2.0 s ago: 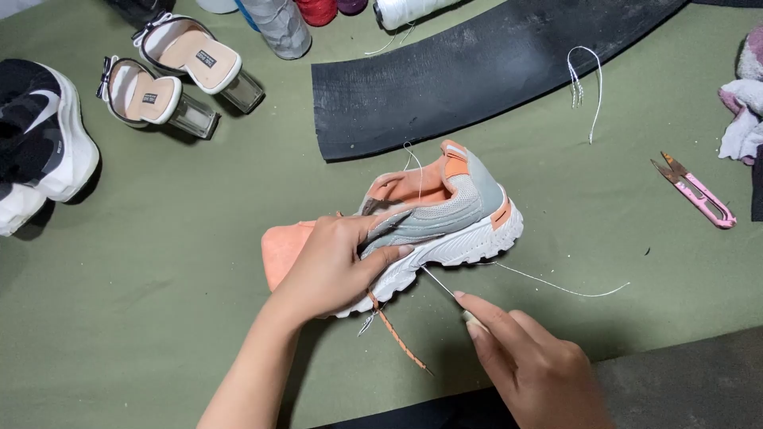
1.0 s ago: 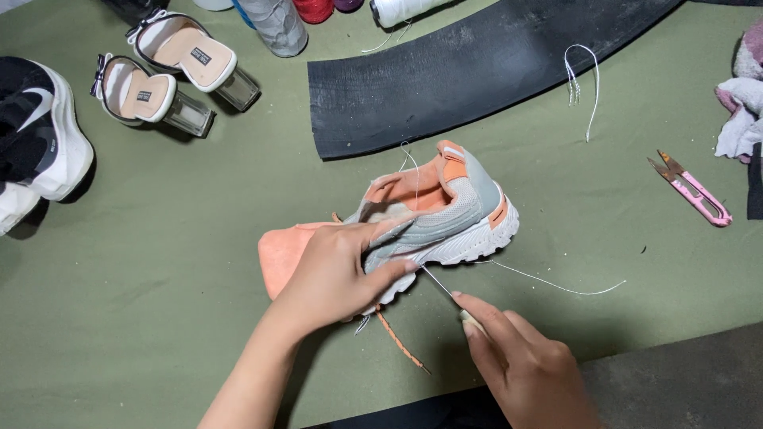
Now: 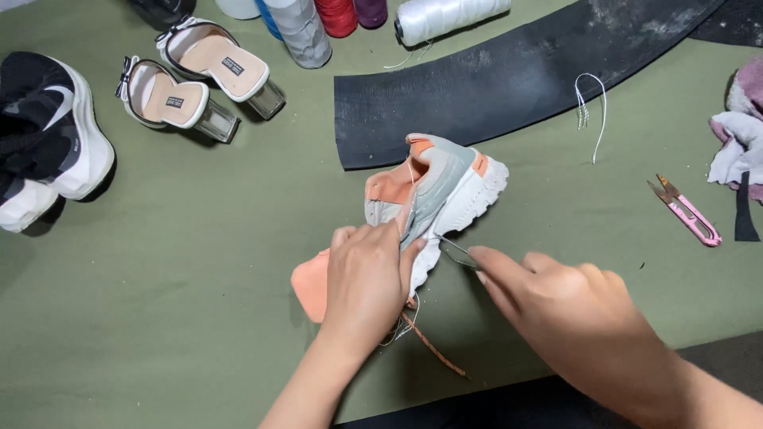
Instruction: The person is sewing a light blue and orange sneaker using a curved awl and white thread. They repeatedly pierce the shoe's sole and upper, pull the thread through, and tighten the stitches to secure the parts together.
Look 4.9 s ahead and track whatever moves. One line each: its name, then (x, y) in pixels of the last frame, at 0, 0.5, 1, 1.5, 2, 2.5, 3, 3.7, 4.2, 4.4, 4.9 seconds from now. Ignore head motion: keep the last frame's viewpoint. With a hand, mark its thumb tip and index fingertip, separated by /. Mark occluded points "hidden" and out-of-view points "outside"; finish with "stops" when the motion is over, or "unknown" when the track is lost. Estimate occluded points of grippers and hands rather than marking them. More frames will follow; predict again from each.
light blue and orange sneaker: (415, 214) (398, 211) (398, 213) (399, 203) (393, 201) (399, 206) (416, 210) (429, 224) (427, 241) (425, 237) (395, 208)
wooden-handled awl: (479, 263) (430, 224) (414, 219) hidden hidden hidden hidden hidden hidden hidden hidden
left hand: (419, 241)/(412, 215) (386, 224)/(371, 247) (383, 218)/(366, 247) (383, 220)/(375, 239) (385, 220)/(379, 236) (371, 230)/(378, 251) (373, 239)/(389, 256) (400, 238)/(407, 270) (442, 286)/(449, 263) (442, 284)/(446, 272) (400, 200)/(383, 217)
right hand: (491, 283)/(485, 260) (493, 236)/(460, 226) (473, 225)/(456, 224) (443, 216)/(446, 217) (430, 200)/(451, 221) (457, 214)/(435, 216) (442, 221)/(447, 232) (495, 252)/(488, 263) (488, 308)/(485, 285) (492, 305)/(490, 281) (462, 194)/(453, 202)

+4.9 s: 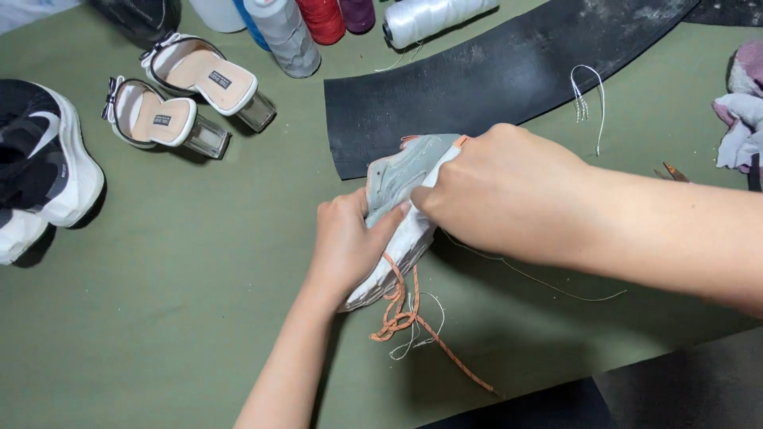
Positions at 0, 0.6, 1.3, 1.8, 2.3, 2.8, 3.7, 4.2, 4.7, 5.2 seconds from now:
light blue and orange sneaker: (396, 214) (405, 216) (442, 228) (459, 268) (434, 223) (395, 203) (402, 210) (430, 249) (462, 261) (460, 275)
wooden-handled awl: hidden (437, 210) (520, 273) (532, 333) (481, 264) (448, 209) hidden hidden (543, 353) (549, 366)
left hand: (401, 206)/(384, 225) (405, 215)/(385, 226) (427, 256)/(439, 285) (479, 328)/(484, 299) (431, 256)/(424, 269) (395, 213)/(358, 237) (410, 223)/(383, 244) (456, 298)/(459, 271) (469, 313)/(474, 302) (478, 335)/(468, 320)
right hand: (466, 196)/(456, 204) (443, 209)/(458, 206) (516, 293)/(506, 267) (527, 339)/(523, 326) (496, 288)/(493, 260) (440, 216)/(454, 225) (469, 248)/(464, 246) (505, 306)/(503, 293) (528, 345)/(531, 350) (534, 355)/(549, 371)

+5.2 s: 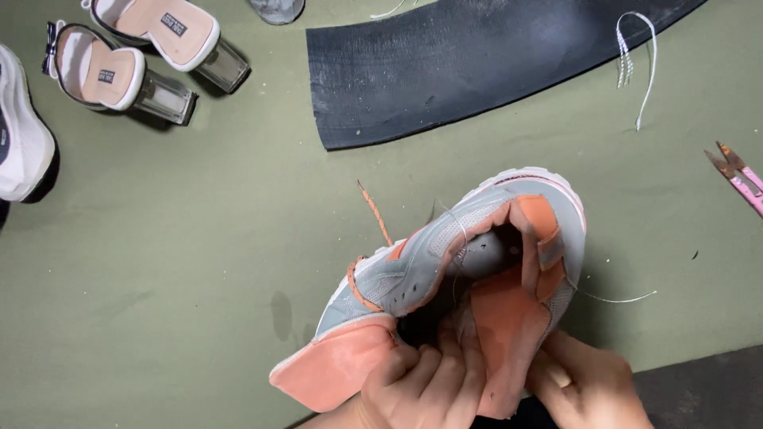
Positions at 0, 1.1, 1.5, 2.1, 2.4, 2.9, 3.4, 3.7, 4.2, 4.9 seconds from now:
light blue and orange sneaker: (459, 284) (448, 271) (470, 282) (466, 298) (464, 288) (456, 287) (421, 238) (435, 261) (429, 265) (433, 252)
wooden-handled awl: (553, 374) (524, 368) (515, 366) hidden hidden hidden (463, 316) (468, 324) (467, 326) (478, 346)
white sewing thread: (608, 300) (608, 300) (608, 300) (597, 279) (597, 273) (605, 270) (593, 296) (630, 331) (636, 325) (610, 283)
left hand: (477, 360)/(466, 337) (457, 304)/(466, 291) (358, 294)/(408, 297) (435, 300)/(428, 297) (436, 302)/(428, 325) (425, 329)/(436, 350) (372, 248)/(378, 246) (387, 297)/(397, 290) (400, 349)/(394, 341) (431, 299)/(428, 303)
right hand: (537, 360)/(553, 379) (504, 350)/(495, 331) (509, 361)/(503, 361) (503, 361)/(490, 362) (532, 380)/(513, 374) (524, 387)/(508, 370) (465, 334)/(468, 300) (474, 341)/(466, 316) (474, 343)/(468, 316) (475, 353)/(474, 324)

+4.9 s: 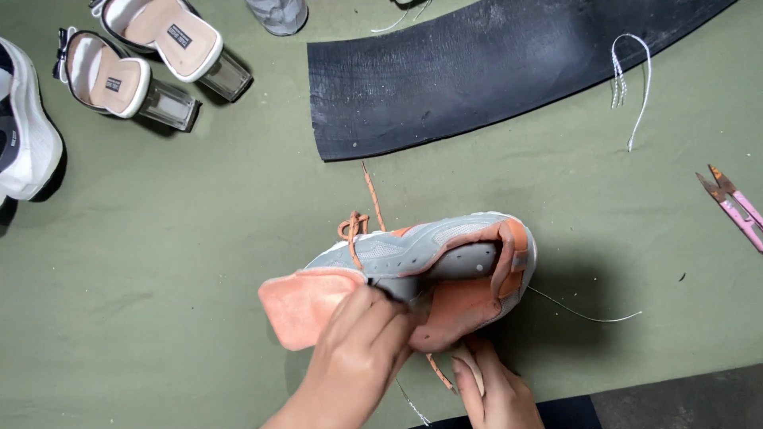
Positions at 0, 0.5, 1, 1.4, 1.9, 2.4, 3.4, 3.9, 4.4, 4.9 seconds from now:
light blue and orange sneaker: (417, 272) (415, 281) (414, 282) (399, 286) (391, 286) (401, 293) (409, 286) (435, 283) (439, 312) (469, 349)
wooden-handled awl: (465, 361) (462, 367) (461, 369) (466, 363) (467, 363) (454, 368) (458, 363) (481, 365) (474, 384) (497, 387)
white sewing thread: (581, 315) (581, 316) (580, 314) (574, 314) (569, 313) (577, 322) (574, 325) (587, 327) (602, 332) (622, 334)
left hand: (413, 318)/(411, 321) (411, 304)/(395, 318) (396, 319)/(404, 325) (386, 331)/(385, 337) (359, 314)/(385, 312) (360, 320)/(381, 336) (375, 324)/(392, 309) (414, 304)/(404, 326) (401, 352)/(418, 342) (439, 385)/(449, 383)
right hand: (462, 367)/(462, 338) (461, 372)/(463, 345) (463, 371)/(461, 350) (465, 366)/(461, 341) (466, 366)/(462, 343) (454, 367)/(434, 377) (464, 360)/(452, 387) (481, 379)/(468, 376) (472, 385)/(454, 379) (501, 398)/(496, 385)

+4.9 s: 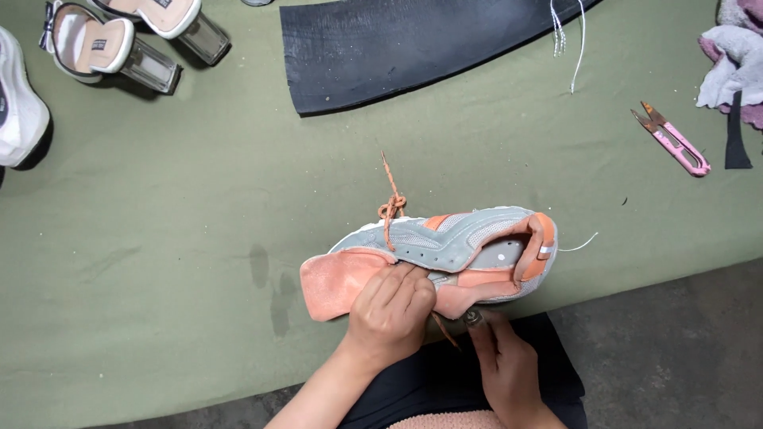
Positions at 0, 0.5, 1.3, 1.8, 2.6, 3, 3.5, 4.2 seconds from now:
light blue and orange sneaker: (439, 256) (440, 260) (452, 266) (451, 265) (434, 221) (408, 205) (407, 166) (396, 150)
wooden-handled awl: (475, 321) (465, 340) (468, 334) (467, 337) (561, 312) (504, 288) (585, 191) (600, 181)
white sewing thread: (577, 248) (579, 249) (586, 263) (567, 253) (567, 253) (567, 253) (567, 253) (536, 236)
left hand: (413, 287)/(423, 291) (414, 287)/(424, 287) (476, 338)/(435, 293) (420, 259)/(427, 271) (411, 228)/(412, 234) (438, 254)/(400, 231) (399, 196)/(400, 172) (392, 175)/(393, 148)
right hand: (478, 328)/(474, 321) (476, 332)/(463, 365) (467, 337)/(472, 361) (463, 345)/(473, 365) (559, 325)/(569, 302) (503, 293)/(501, 261) (565, 196)/(577, 189) (414, 193)/(416, 198)

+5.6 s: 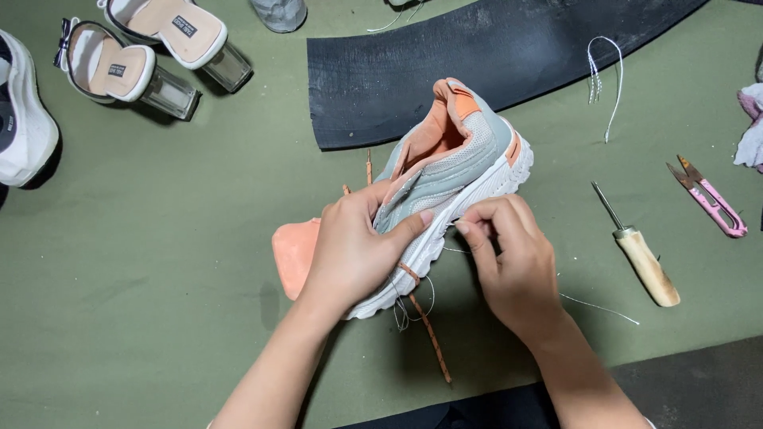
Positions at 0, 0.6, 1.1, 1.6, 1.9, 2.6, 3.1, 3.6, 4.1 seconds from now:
light blue and orange sneaker: (417, 197) (419, 198) (418, 197) (421, 199) (420, 201) (422, 202) (419, 195) (382, 242) (372, 244)
white sewing thread: (563, 297) (562, 295) (569, 299) (576, 303) (574, 302) (574, 301) (499, 255) (476, 271) (468, 253)
left hand: (431, 212)/(419, 216) (430, 213)/(421, 210) (433, 208)/(421, 209) (434, 217)/(427, 208) (435, 214)/(430, 206) (435, 220)/(431, 209) (426, 209)/(417, 201) (374, 240)/(374, 236) (361, 244)/(327, 236)
right hand: (463, 218)/(468, 227) (460, 221)/(458, 233) (453, 224)/(462, 219) (462, 222)/(461, 228) (465, 225)/(462, 235) (460, 232)/(462, 238) (464, 245)/(476, 230) (503, 277)/(479, 303) (511, 235)/(503, 212)

